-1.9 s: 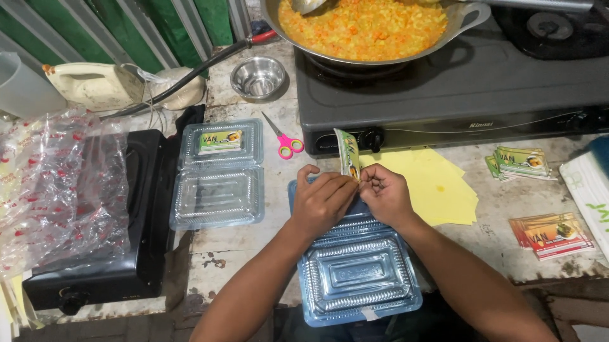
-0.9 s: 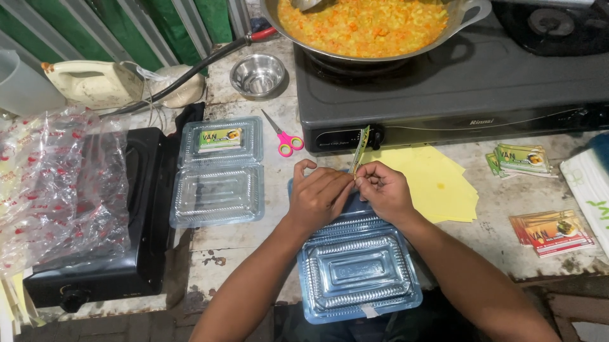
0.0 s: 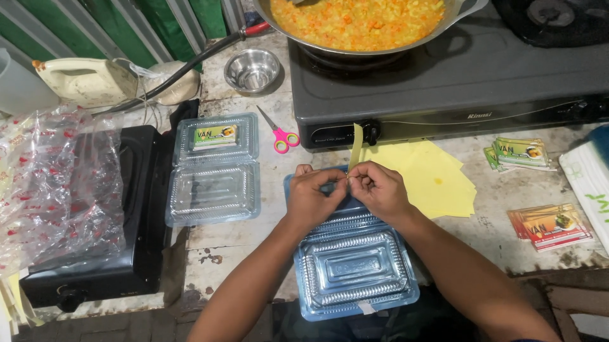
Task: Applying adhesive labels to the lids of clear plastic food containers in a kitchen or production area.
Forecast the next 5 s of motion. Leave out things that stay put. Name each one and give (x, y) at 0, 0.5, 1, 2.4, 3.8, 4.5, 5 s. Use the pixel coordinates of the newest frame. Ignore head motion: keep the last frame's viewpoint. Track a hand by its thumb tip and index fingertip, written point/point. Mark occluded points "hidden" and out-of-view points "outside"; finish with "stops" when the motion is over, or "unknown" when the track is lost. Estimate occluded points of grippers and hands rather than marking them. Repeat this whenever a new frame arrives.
green VAN sticker label: (356, 147) (351, 147) (355, 144) (358, 155) (361, 256) (342, 197) (338, 196)
yellow label backing paper: (356, 147) (351, 147) (355, 144) (376, 154) hidden hidden hidden
left hand: (345, 180)/(346, 178) (342, 179)/(345, 172) (347, 178)/(346, 172) (342, 176)/(348, 175) (353, 260)/(326, 226) (322, 205)/(312, 195) (322, 206)/(311, 192)
right hand: (350, 178)/(351, 177) (351, 176)/(352, 176) (351, 173)/(352, 173) (386, 160)/(391, 156) (388, 250)/(388, 239) (369, 191)/(368, 174) (362, 202)/(374, 172)

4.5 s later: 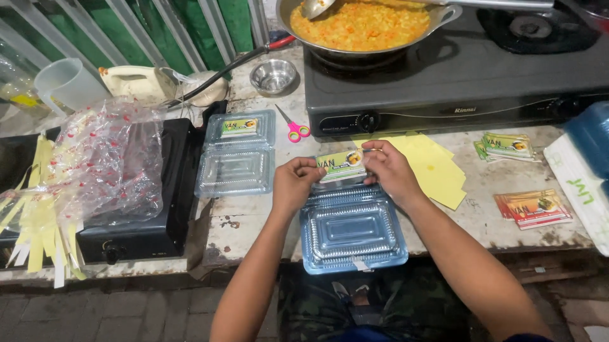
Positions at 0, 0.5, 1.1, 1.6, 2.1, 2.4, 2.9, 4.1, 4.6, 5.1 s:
green VAN sticker label: (341, 166) (338, 168) (340, 170) (341, 172) (342, 172) (344, 172) (342, 173) (353, 175) (340, 175) (341, 175)
left hand: (324, 172)/(317, 165) (325, 176)/(316, 165) (324, 180)/(319, 167) (325, 180)/(321, 166) (325, 179)/(323, 161) (334, 179)/(330, 167) (329, 180)/(322, 164) (345, 190)/(350, 172) (325, 181)/(319, 183) (326, 164)/(310, 163)
right hand: (363, 160)/(363, 148) (359, 173)/(369, 149) (361, 177)/(367, 157) (361, 179)/(367, 157) (362, 177)/(354, 155) (368, 175)/(348, 162) (362, 178)/(354, 161) (373, 174)/(357, 166) (369, 175)/(356, 170) (373, 178)/(377, 161)

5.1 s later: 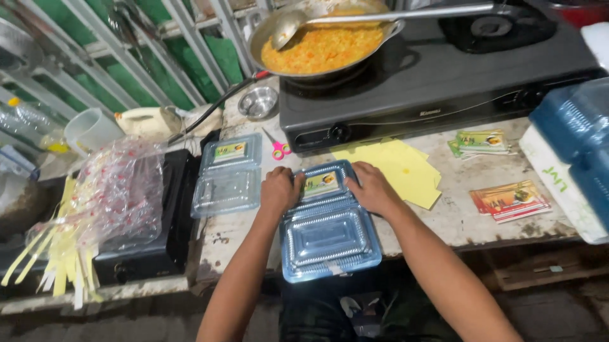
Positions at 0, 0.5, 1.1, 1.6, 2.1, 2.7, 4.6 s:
green VAN sticker label: (320, 183) (320, 183) (320, 183) (318, 184) (319, 183) (322, 163) (240, 157)
clear plastic clamshell container: (325, 212) (325, 212) (325, 212) (324, 211) (323, 210) (322, 194) (241, 185)
left hand: (303, 176)/(291, 176) (292, 170)/(291, 170) (264, 176)/(262, 167) (272, 201)/(275, 197) (276, 213)/(270, 201) (271, 212)/(272, 203) (260, 192)/(248, 179)
right hand: (344, 184)/(349, 169) (352, 179)/(353, 163) (354, 170)/(351, 165) (354, 187)/(348, 185) (356, 196)/(351, 190) (357, 179)/(353, 173) unknown

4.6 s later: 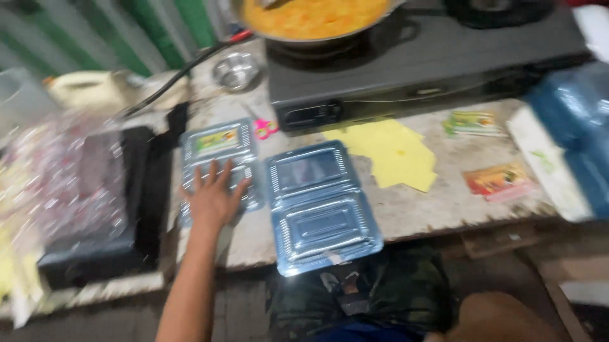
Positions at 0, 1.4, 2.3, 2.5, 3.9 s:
clear plastic clamshell container: (221, 169) (209, 158) stops
green VAN sticker label: (474, 123) (304, 143) (286, 120) (288, 123) (290, 128)
left hand: (246, 177)/(230, 162) (300, 152)/(299, 140) (300, 146)/(297, 139) (301, 148)/(300, 142) (301, 152)/(301, 153)

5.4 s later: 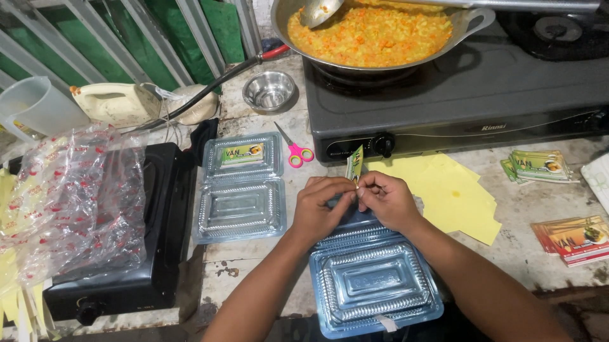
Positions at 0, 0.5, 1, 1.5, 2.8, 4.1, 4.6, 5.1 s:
green VAN sticker label: (355, 165) (356, 164) (351, 165) (351, 163) (351, 166) (345, 175) (339, 179) (337, 200)
narrow yellow backing strip: hidden hidden hidden hidden hidden hidden (357, 194) (500, 187)
left hand: (355, 191)/(358, 188) (354, 191)/(358, 189) (356, 193)/(357, 190) (357, 193)/(358, 192) (357, 195)/(357, 190) (351, 207)/(352, 202) (338, 201)/(341, 199) (320, 203)/(320, 203)
right hand: (359, 190)/(355, 189) (360, 190)/(358, 189) (358, 191)/(357, 194) (360, 191)/(358, 191) (361, 195)/(359, 194) (352, 201)/(355, 202) (367, 191)/(370, 193) (511, 186)/(500, 187)

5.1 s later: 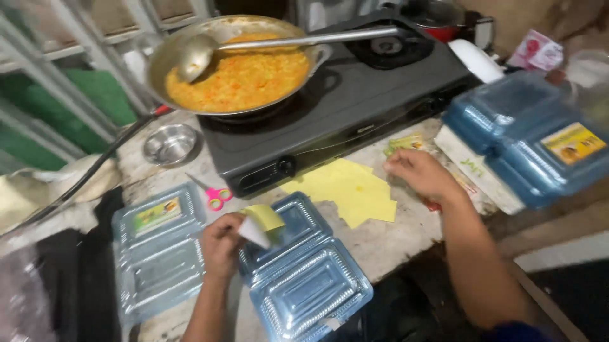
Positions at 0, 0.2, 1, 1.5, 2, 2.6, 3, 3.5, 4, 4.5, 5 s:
green VAN sticker label: (259, 224) (303, 227) (287, 262) (314, 242) (287, 228) (278, 222) (278, 223) (279, 223) (279, 223) (277, 228) (282, 231)
wide yellow backing paper: (265, 217) (308, 216) (368, 209) (382, 204) stops
left hand: (244, 232)/(245, 232) (281, 236)/(281, 240) (272, 279)/(279, 274) (320, 272)/(318, 266) (269, 240)/(260, 231) (263, 239)/(249, 224) (264, 240)/(249, 224) (264, 238)/(249, 223) (266, 239)/(251, 223) (273, 234)/(269, 218) (278, 243)/(264, 226)
right hand: (390, 170)/(385, 172) (358, 219)/(342, 199) (387, 232)/(377, 205) (337, 247)/(331, 233) (302, 232)/(299, 224) (295, 228)/(298, 204) (295, 225)/(299, 204) (297, 225)/(299, 204) (297, 227)/(299, 204) (293, 224)/(277, 217) (301, 228)/(290, 209)

